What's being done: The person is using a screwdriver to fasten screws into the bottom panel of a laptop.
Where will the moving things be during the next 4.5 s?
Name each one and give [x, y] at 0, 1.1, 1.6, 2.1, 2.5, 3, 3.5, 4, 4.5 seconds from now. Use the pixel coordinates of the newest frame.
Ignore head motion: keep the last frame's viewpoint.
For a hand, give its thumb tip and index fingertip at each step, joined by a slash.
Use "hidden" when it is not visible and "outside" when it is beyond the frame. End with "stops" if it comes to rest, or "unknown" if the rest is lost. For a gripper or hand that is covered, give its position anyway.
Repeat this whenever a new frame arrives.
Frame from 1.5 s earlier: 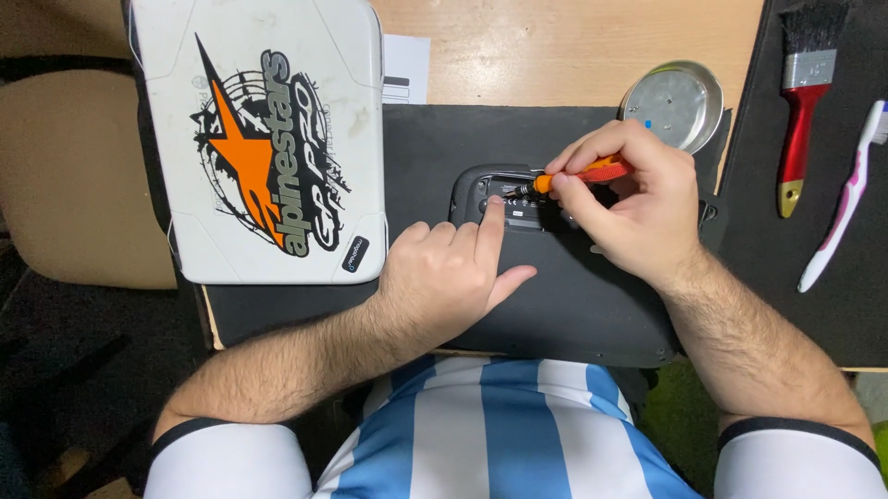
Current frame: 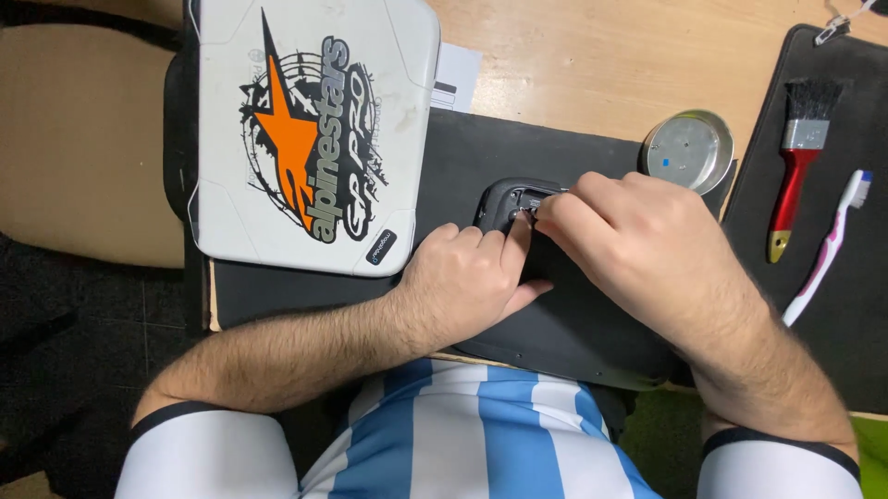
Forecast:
right hand: [549, 210]/[571, 219] [524, 197]/[559, 213] [566, 202]/[557, 224] [548, 208]/[556, 216] [527, 196]/[569, 211] [540, 200]/[564, 224] [546, 188]/[578, 223] [531, 201]/[567, 219] [546, 189]/[570, 215]

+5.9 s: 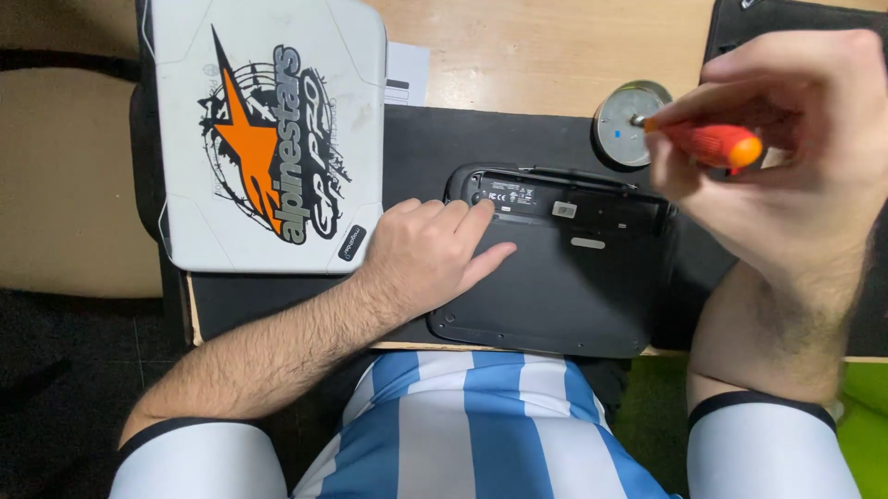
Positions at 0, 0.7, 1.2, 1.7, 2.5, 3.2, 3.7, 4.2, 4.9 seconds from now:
orange and red screwdriver: [698, 137] [778, 115] [740, 113] [734, 109] [722, 110] [739, 103] [749, 106] [758, 117] [688, 292]
black laptop: [552, 261] [552, 261] [552, 261] [552, 261] [552, 261] [555, 262] [541, 252] [526, 221] [529, 206]
small screw: hidden hidden hidden hidden hidden hidden hidden [666, 170] [616, 306]
left hand: [513, 246]/[480, 213] [516, 258]/[501, 225] [526, 286]/[520, 195] [518, 284]/[477, 168] [512, 265]/[480, 180] [526, 378]/[571, 290] [504, 338]/[560, 263] [485, 314]/[547, 236] [548, 310]/[583, 307]
right hand: [662, 125]/[725, 72] [782, 98]/[818, 67] [719, 107]/[775, 74] [714, 104]/[767, 68] [708, 99]/[761, 65] [741, 88]/[779, 58] [756, 87]/[787, 54] [764, 93]/[791, 67] [668, 291]/[729, 256]

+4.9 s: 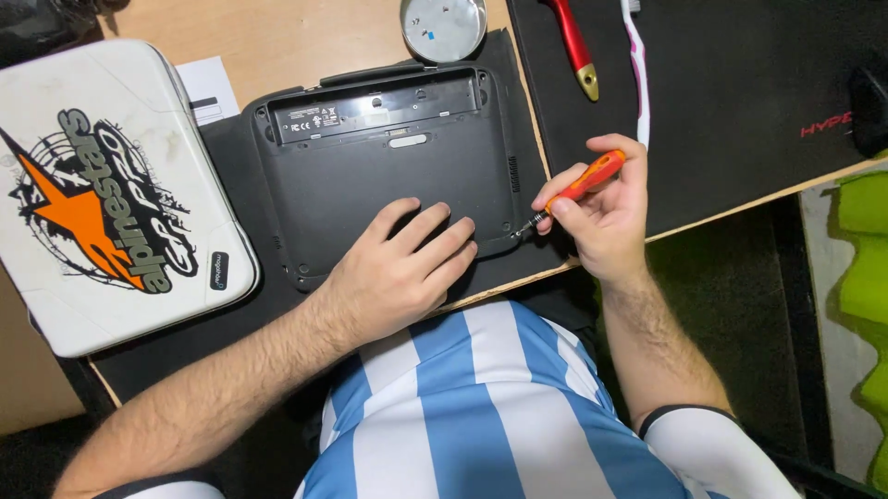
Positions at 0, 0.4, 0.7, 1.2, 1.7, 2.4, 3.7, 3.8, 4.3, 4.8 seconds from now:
orange and red screwdriver: [572, 193] [514, 220] [509, 222] [505, 224] [506, 225] [504, 226] [451, 259] [440, 260] [446, 260] [453, 260]
small screw: [513, 234] [456, 254] [454, 253] [453, 250] [453, 251] [452, 251] hidden hidden hidden hidden
left hand: [442, 264]/[472, 247] [441, 257]/[423, 260] [435, 269]/[419, 278] [439, 272]/[422, 277] [440, 273]/[425, 276] [438, 271]/[422, 277] [414, 255]/[406, 285] stops
right hand: [552, 199]/[595, 141] [501, 230]/[539, 175] [494, 232]/[527, 184] [492, 233]/[527, 187] [491, 231]/[528, 187] [490, 231]/[528, 190] [479, 253]/[494, 278] [470, 248]/[475, 270] [461, 260]/[484, 271] [497, 238]/[500, 276]

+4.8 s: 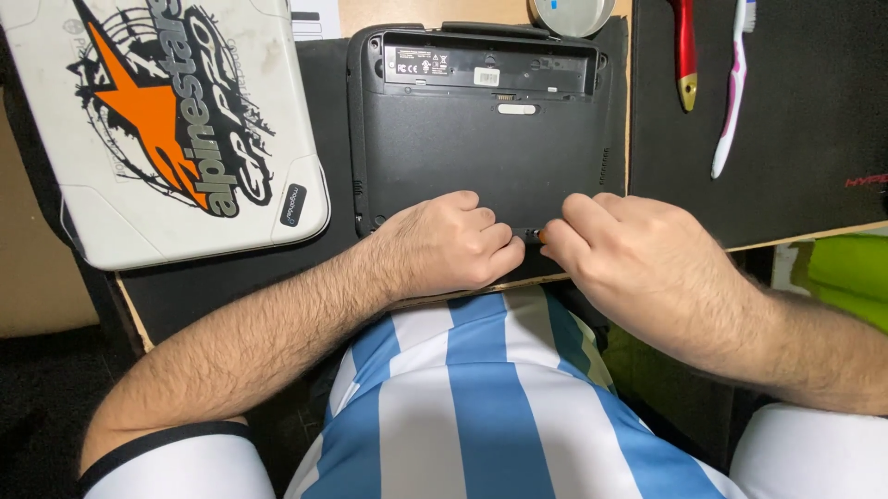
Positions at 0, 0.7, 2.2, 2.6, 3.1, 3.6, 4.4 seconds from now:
left hand: [495, 228]/[484, 256] [499, 227]/[482, 256] [495, 224]/[484, 255] [494, 223]/[483, 256] [525, 239]/[479, 258] [497, 226]/[489, 253] [496, 223]/[488, 252]
right hand: [595, 225]/[593, 263] [544, 239]/[591, 268] [583, 227]/[584, 260] [594, 225]/[584, 261] [536, 244]/[587, 257] [596, 233]/[580, 255] [582, 233]/[585, 255]

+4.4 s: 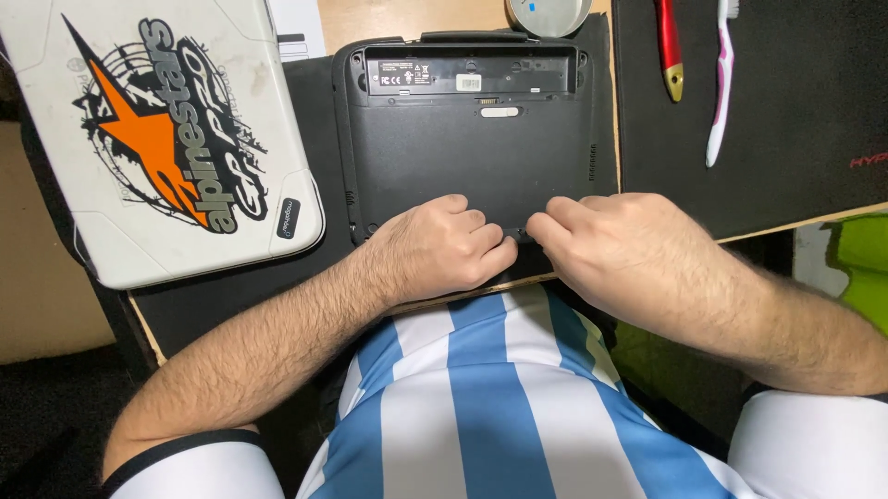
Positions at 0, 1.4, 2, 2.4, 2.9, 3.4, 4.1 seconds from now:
orange and red screwdriver: hidden outside [641, 163] [599, 200] [595, 201] [594, 205] [583, 210]
small screw: hidden outside [566, 179] [525, 214] [525, 217] [524, 216] hidden
left hand: [485, 226]/[479, 254] [492, 224]/[490, 245] [520, 232]/[509, 230] [531, 226]/[533, 200] [524, 213]/[523, 211] [523, 215]/[520, 213] [521, 211]/[512, 214]
right hand: [571, 231]/[575, 253] outside [663, 151]/[663, 142] [593, 199]/[621, 167] [588, 200]/[615, 170] [580, 203]/[606, 182] [549, 222]/[635, 207]

